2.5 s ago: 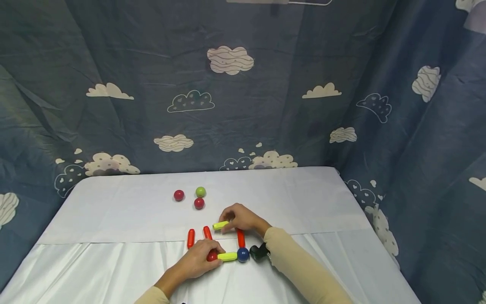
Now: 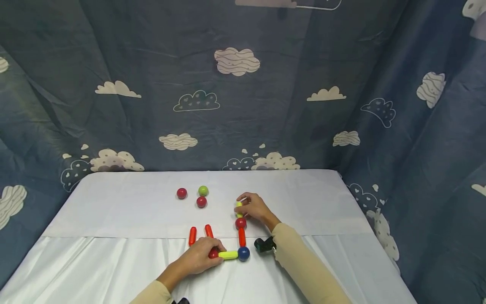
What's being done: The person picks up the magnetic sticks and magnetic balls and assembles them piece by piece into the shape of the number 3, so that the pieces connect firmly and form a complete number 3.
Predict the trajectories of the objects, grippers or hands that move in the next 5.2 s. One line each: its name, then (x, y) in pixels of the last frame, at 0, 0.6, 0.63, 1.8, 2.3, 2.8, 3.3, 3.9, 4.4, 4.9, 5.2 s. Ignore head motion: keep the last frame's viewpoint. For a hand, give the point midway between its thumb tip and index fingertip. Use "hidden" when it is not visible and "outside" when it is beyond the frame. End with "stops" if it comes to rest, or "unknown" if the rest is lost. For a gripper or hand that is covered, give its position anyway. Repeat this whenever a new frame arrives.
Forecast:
red magnetic ball: (201, 202) (201, 202) (201, 202) (201, 204) (204, 206) (208, 204) (218, 196) (235, 191) (240, 196) stops
right hand: (243, 205) (226, 196) (225, 196) (210, 203) (212, 205) (212, 206) (222, 195) (238, 190) (244, 194) stops

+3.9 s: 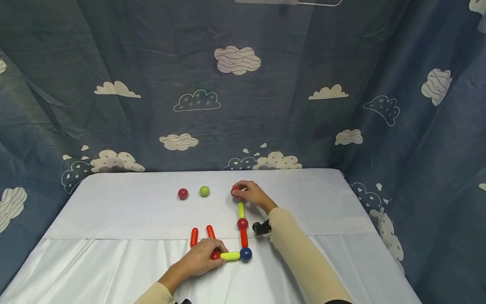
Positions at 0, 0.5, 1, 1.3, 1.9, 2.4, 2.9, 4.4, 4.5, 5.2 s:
left hand: (234, 257) (234, 257) (233, 257) (234, 257) (233, 257) (234, 257) (233, 257) (226, 244) (222, 241) (206, 232)
right hand: (239, 190) (245, 194) (244, 197) (244, 197) (244, 196) (253, 200) (250, 206) stops

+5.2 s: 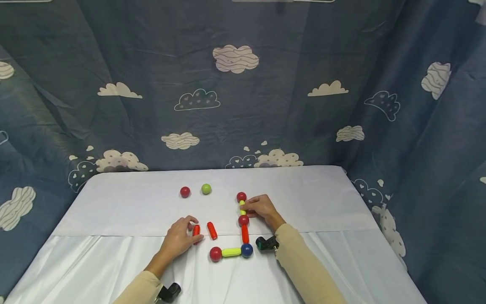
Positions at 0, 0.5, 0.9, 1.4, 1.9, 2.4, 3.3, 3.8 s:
red magnetic stick: (196, 232) (196, 231) (199, 224) (209, 211) (220, 201) (225, 196) stops
left hand: (208, 229) (205, 229) (208, 223) (218, 211) (227, 201) (234, 196) (235, 196) (229, 204)

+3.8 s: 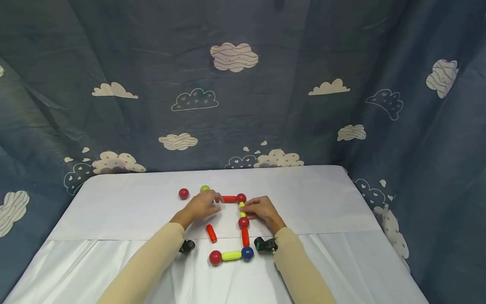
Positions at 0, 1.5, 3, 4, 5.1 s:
red magnetic stick: (211, 233) (213, 230) (229, 224) stops
left hand: (228, 206) (221, 230) (237, 224) (214, 197) (216, 191)

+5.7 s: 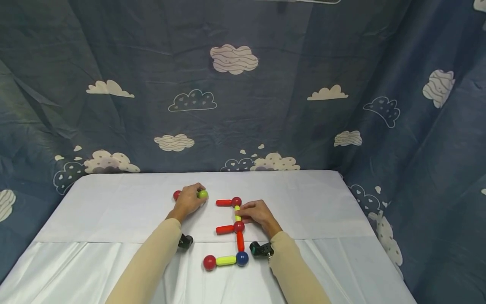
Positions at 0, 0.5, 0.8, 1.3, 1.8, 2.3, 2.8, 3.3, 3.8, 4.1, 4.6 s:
red magnetic ball: (177, 195) (177, 195) (177, 195) (177, 195) (177, 195) (177, 195) (177, 195) (178, 196) (178, 200) (179, 201) (184, 203)
left hand: (213, 193) (216, 197) (217, 197) (217, 198) (219, 199) (216, 199) (197, 193) (189, 195) (189, 198) (192, 200) (194, 201)

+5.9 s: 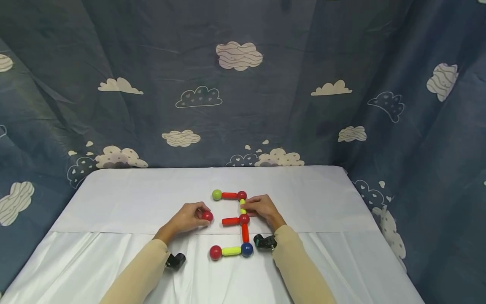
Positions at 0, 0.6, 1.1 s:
red magnetic ball: (207, 217) (215, 223) (215, 221)

